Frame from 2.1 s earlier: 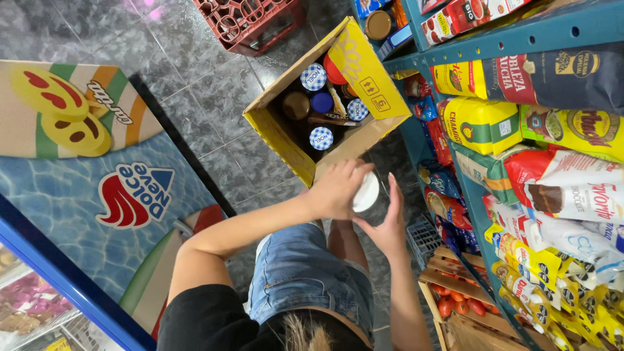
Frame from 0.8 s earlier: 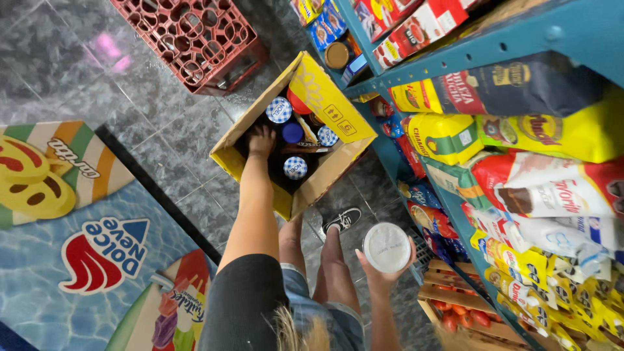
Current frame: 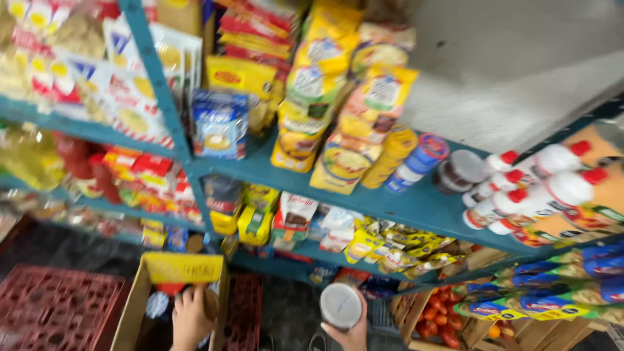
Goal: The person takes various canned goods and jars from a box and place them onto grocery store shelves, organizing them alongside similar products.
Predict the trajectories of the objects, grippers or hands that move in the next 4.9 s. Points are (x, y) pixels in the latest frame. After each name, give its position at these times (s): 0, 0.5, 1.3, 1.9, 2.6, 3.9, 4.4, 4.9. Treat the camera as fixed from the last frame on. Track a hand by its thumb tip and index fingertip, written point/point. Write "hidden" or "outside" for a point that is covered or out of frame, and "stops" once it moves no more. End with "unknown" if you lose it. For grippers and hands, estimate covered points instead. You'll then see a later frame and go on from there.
clear-lidded tub of dark paste: (341, 306) (392, 301) (490, 253) (454, 151) (452, 152) (480, 150) (477, 159) (484, 140)
brown-lidded tub: (208, 304) (413, 284) (478, 206) (490, 203) (486, 209) (486, 209) (474, 218) (468, 186)
stacked pair of clear tubs: (459, 172) (459, 172) (459, 172) (459, 172) (453, 168) (472, 179) (473, 190) (474, 167)
left hand: (218, 324)/(205, 282) (399, 314)/(416, 259) (474, 227)/(470, 173) (493, 226)/(475, 172) (463, 188)/(456, 157) (502, 213)/(474, 168) (507, 233)/(472, 168) (498, 203)/(474, 151)
right hand: (323, 328)/(357, 292) (385, 316)/(419, 302) (483, 272)/(543, 268) (460, 170)/(496, 150) (458, 184)/(478, 137) (502, 175)/(545, 137) (492, 198)/(534, 159) (501, 177)/(538, 144)

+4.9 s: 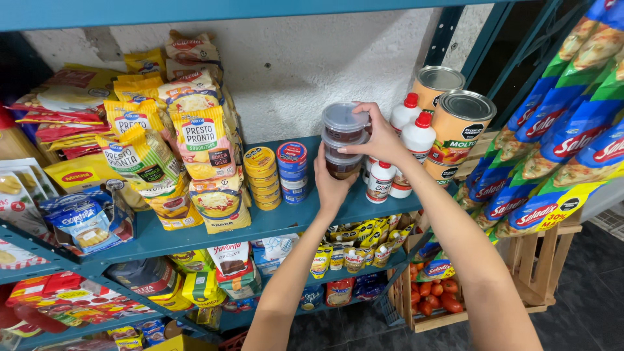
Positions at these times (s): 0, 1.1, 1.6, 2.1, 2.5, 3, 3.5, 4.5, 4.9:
clear-lidded tub of dark paste: (345, 123) (343, 97) stops
brown-lidded tub: (341, 170) (337, 142) stops
stacked pair of clear tubs: (343, 150) (339, 121) stops
left hand: (361, 175)/(321, 140) (355, 148)/(321, 130) (349, 222)/(334, 193) outside outside outside outside outside outside
right hand: (340, 155)/(355, 115) (334, 112)/(342, 76) (337, 119)/(366, 74) (283, 337)/(268, 328) outside outside outside outside outside

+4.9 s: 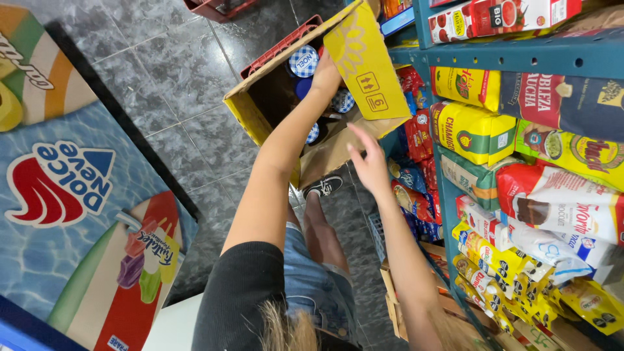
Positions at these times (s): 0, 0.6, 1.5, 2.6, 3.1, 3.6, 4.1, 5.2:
white tub with red lid: (329, 60) (349, 109) (494, 296) outside outside outside outside outside
left hand: (347, 55)/(369, 30) (355, 132)/(365, 93) outside/(513, 325) outside outside outside outside outside
right hand: (345, 148)/(347, 124) (351, 145)/(359, 78) (441, 292)/(485, 281) outside outside outside outside outside

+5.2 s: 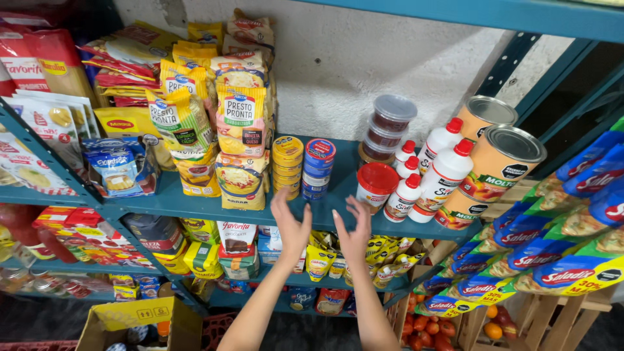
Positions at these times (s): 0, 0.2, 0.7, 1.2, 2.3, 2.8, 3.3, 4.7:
left hand: (310, 208)/(293, 187) (300, 198)/(271, 172) (300, 194)/(269, 167) (298, 197)/(268, 174) (297, 205)/(273, 183) (235, 350)/(230, 327) outside outside/(127, 345)
right hand: (336, 216)/(354, 199) (308, 199)/(344, 171) (308, 194)/(338, 169) (304, 198)/(334, 175) (306, 179)/(330, 148) (243, 292)/(241, 281) outside outside/(130, 343)

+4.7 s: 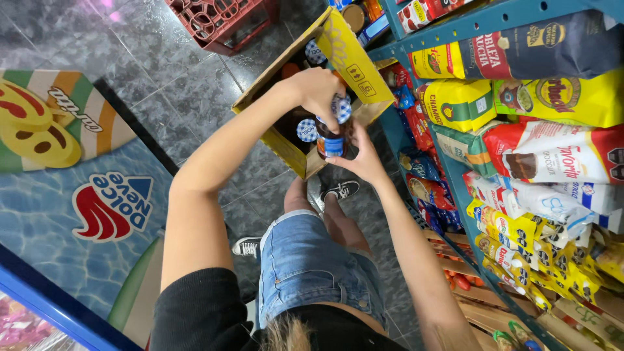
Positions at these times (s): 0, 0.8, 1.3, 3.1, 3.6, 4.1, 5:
jam jar with blue checkered lid: (334, 129) (374, 145) (402, 164) outside outside outside outside
jam jar with blue checkered lid: (307, 131) (305, 127) (302, 125) hidden hidden (389, 196) outside
left hand: (340, 140)/(342, 106) (314, 133)/(322, 121) (301, 147)/(306, 114) unknown
right hand: (328, 162)/(351, 118) (374, 146)/(387, 127) (401, 168)/(407, 150) outside outside outside outside

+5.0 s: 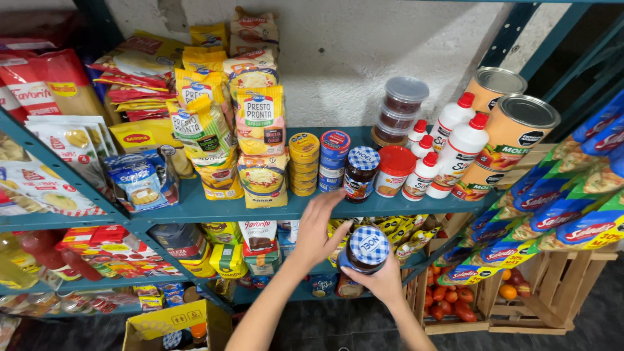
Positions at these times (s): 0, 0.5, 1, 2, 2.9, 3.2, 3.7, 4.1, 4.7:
stack of blue cans: (333, 160) (333, 160) (333, 160) (333, 160) (333, 160) (331, 159) (328, 161) (330, 158) (342, 129)
jam jar with blue checkered lid: (361, 174) (358, 179) (357, 176) (359, 148) (359, 142) stops
jam jar with blue checkered lid: (366, 251) (384, 256) (378, 252) (364, 185) (361, 177) stops
left hand: (353, 227)/(347, 199) (357, 192)/(376, 153) (353, 190)/(377, 152) (359, 158)/(369, 135) (327, 210)/(323, 195) (322, 197)/(298, 174) (317, 191)/(291, 166) (336, 195)/(326, 172) (339, 200)/(326, 175)
right hand: (348, 274)/(376, 239) (367, 276)/(398, 245) (364, 273)/(395, 242) (348, 199)/(386, 177) (348, 189)/(370, 165) (336, 174)/(318, 140) (338, 178)/(316, 143) (339, 177)/(320, 145) (349, 153)/(331, 119)

